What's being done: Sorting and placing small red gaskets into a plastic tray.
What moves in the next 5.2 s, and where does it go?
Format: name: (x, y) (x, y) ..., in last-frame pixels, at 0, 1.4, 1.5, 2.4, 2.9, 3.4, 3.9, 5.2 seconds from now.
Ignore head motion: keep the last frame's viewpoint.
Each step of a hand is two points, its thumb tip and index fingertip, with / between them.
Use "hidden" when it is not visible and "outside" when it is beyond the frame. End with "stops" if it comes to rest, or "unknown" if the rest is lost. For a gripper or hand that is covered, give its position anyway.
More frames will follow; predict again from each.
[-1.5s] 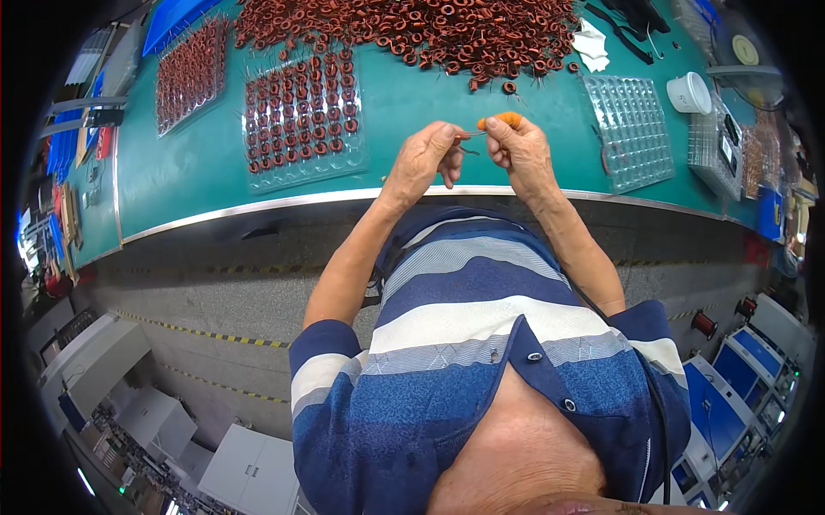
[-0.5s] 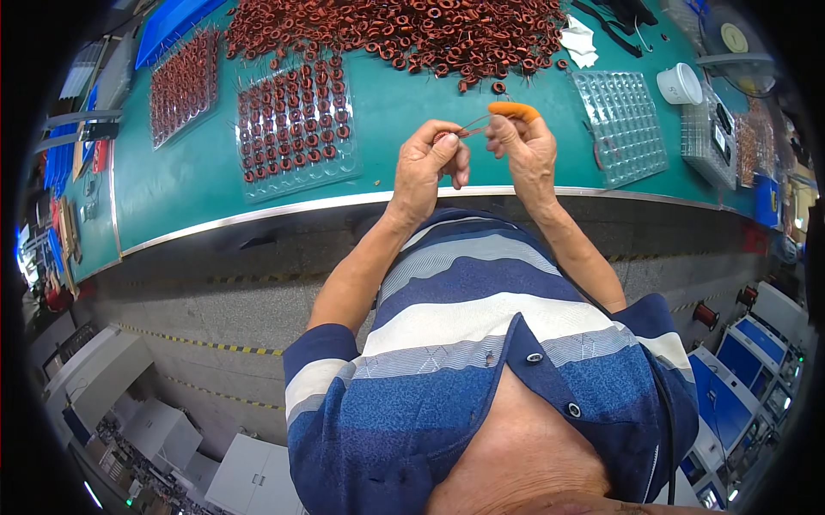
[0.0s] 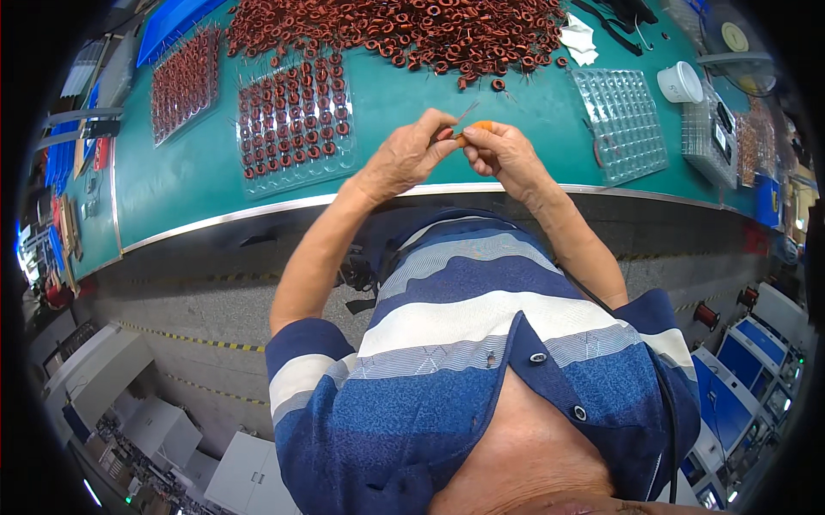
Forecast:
red wire-wound ring coil: (443, 134) (441, 154) (444, 156) (445, 155) (440, 153) (436, 149) (434, 158) (325, 150)
left hand: (453, 141)/(450, 123) (457, 155)/(457, 148) (459, 156)/(458, 149) (458, 153)/(458, 144) (453, 149)/(456, 148) (443, 145)/(451, 144) (447, 156)/(448, 153) (332, 142)/(330, 141)
right hand: (471, 126)/(464, 139) (480, 144)/(478, 138) (479, 145)/(476, 138) (473, 151)/(477, 149) (465, 145)/(476, 123) (479, 129)/(475, 121) (466, 147)/(465, 129) (487, 87)/(491, 70)

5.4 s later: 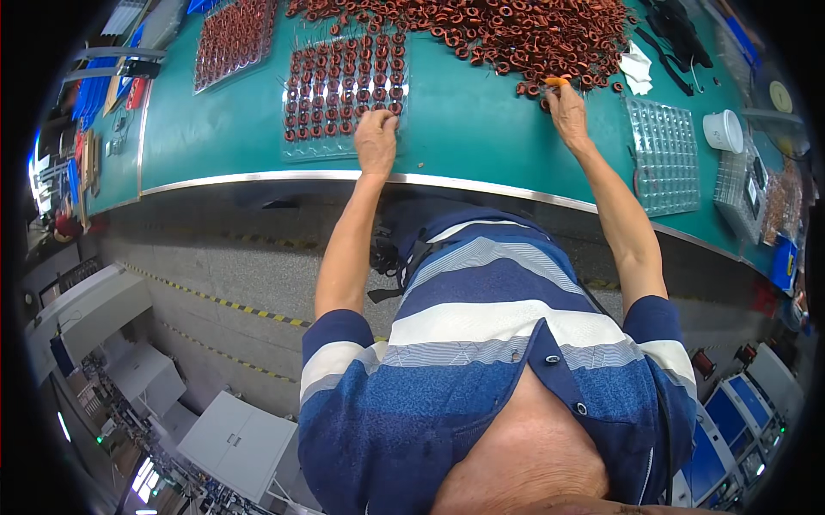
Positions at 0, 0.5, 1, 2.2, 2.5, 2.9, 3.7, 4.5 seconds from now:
red wire-wound ring coil: (380, 123) (388, 123) (398, 122) stops
red wire-wound ring coil: hidden (566, 85) (510, 122) (489, 116) (490, 113) (493, 133) (478, 117) (514, 123)
left hand: (394, 118)/(392, 117) (440, 108)/(431, 97) (516, 123)/(520, 122) (498, 122)/(501, 110) (497, 120)/(499, 108) (492, 131)/(497, 132) (486, 117)/(492, 121) (509, 129)/(513, 121)
right hand: (546, 90)/(550, 79) (565, 77)/(561, 77) (534, 108)/(526, 108) (525, 127)/(517, 120) (542, 116)/(525, 120) (536, 118)/(526, 116) (535, 116)/(526, 122) (527, 125)/(525, 134)

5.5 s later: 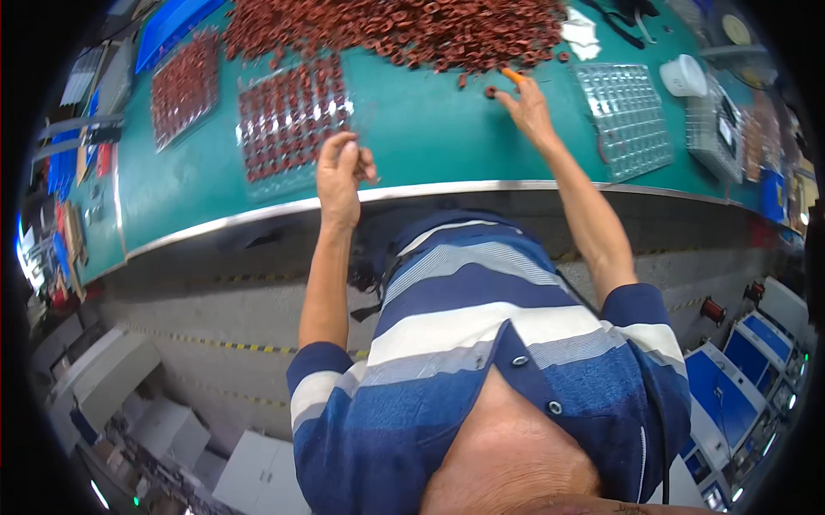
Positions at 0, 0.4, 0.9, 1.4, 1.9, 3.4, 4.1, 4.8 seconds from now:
red wire-wound ring coil: (351, 145) (304, 177) (338, 164) (350, 163) stops
red wire-wound ring coil: (491, 93) (492, 97) (506, 120) hidden hidden (470, 130) (458, 132) (462, 147)
left hand: (352, 145)/(355, 136) (311, 172)/(308, 171) (332, 162)/(329, 158) (411, 131)/(430, 133) (413, 126)/(421, 136) (436, 116)/(444, 122) (440, 134)/(442, 124) (439, 147)/(448, 143)
right hand: (498, 93)/(506, 75) (490, 100)/(493, 85) (481, 124)/(486, 110) (420, 157)/(412, 119) (414, 179)/(422, 145) (463, 120)/(455, 122) (467, 127)/(455, 134) (460, 135)/(451, 141)

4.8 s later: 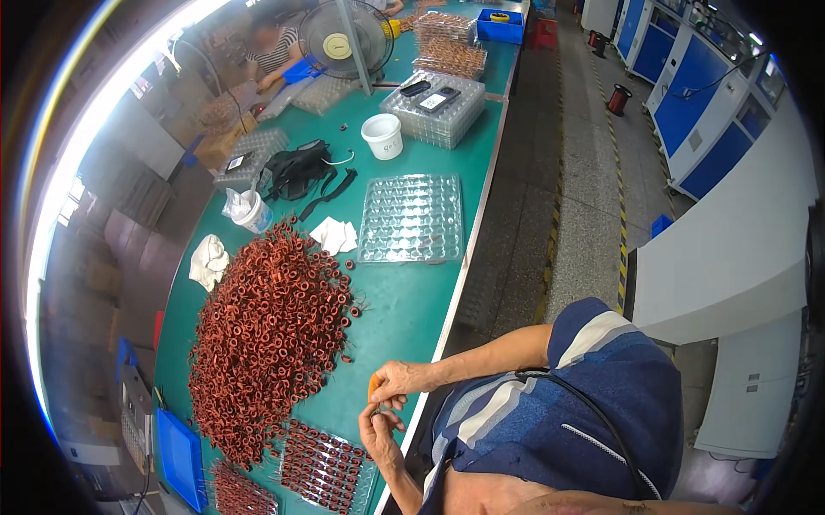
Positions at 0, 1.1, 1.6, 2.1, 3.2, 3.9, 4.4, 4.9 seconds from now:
red wire-wound ring coil: (374, 411) (368, 407) (361, 422) (353, 438) (373, 408) (371, 478) (355, 477) (362, 469)
left hand: (376, 413)/(378, 402) (368, 403)/(367, 400) (389, 417)/(381, 414) (372, 424)/(367, 412) (371, 411)/(374, 402) (383, 465)/(382, 462) (364, 463)/(361, 464) (367, 467)/(362, 467)
right hand: (373, 396)/(377, 400) (370, 400)/(378, 403) (375, 407)/(389, 405) (366, 403)/(368, 400) (372, 401)/(367, 392) (385, 403)/(382, 402) (400, 387)/(398, 386) (355, 359)/(342, 351)

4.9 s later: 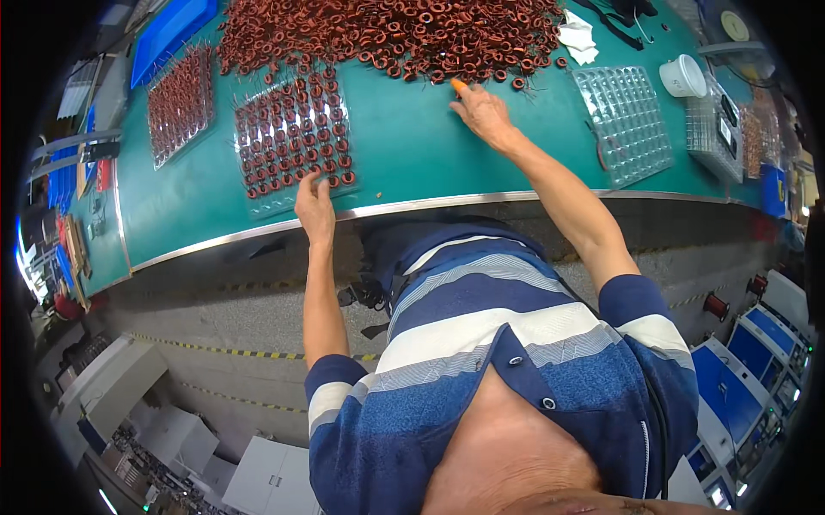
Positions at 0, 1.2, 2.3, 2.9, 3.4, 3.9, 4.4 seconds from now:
red wire-wound ring coil: hidden (451, 143) (443, 149) (443, 144) (438, 141) (451, 133) (458, 128)
left hand: (325, 181)/(320, 175) (464, 147)/(463, 136) (452, 155)/(460, 143) (455, 149)/(457, 134) (443, 150)/(444, 144) (435, 133)/(445, 144) (453, 132)/(458, 129)
right hand: (454, 103)/(455, 84) (472, 124)/(475, 115) (485, 122)/(470, 132) (470, 142)/(461, 142) (466, 138)/(457, 149) (470, 141)/(471, 124) (485, 135)/(474, 137)

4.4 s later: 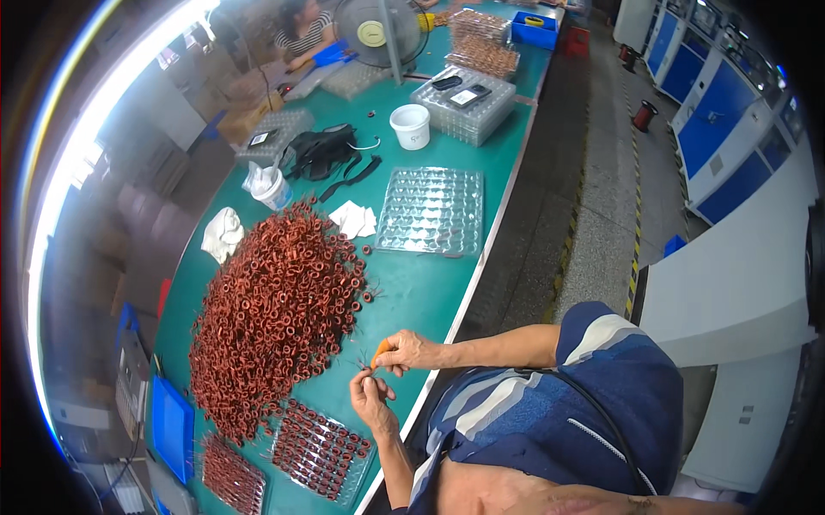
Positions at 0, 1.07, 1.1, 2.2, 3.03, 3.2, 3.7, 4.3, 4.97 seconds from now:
red wire-wound ring coil: (366, 372) (385, 382) (385, 382) (375, 389) (345, 474) (341, 487) (352, 467) stops
red wire-wound ring coil: (367, 297) (367, 297) (367, 297) (367, 297) (367, 297) (367, 297) (367, 297) (379, 289) (391, 307)
left hand: (367, 377)/(369, 371) (394, 389)/(383, 383) (394, 388)/(383, 381) (370, 390)/(377, 385) (341, 454)/(341, 454) (344, 478)/(343, 479) (354, 462)/(351, 463) (375, 491)/(373, 488) (372, 385)/(365, 379)
right hand: (378, 360)/(378, 365) (385, 375)/(392, 379) (384, 375)/(393, 378) (373, 384)/(367, 375) (410, 347)/(406, 345) (423, 344)/(422, 344) (423, 350)/(419, 349) (386, 297)/(378, 284) (391, 308)/(386, 307)

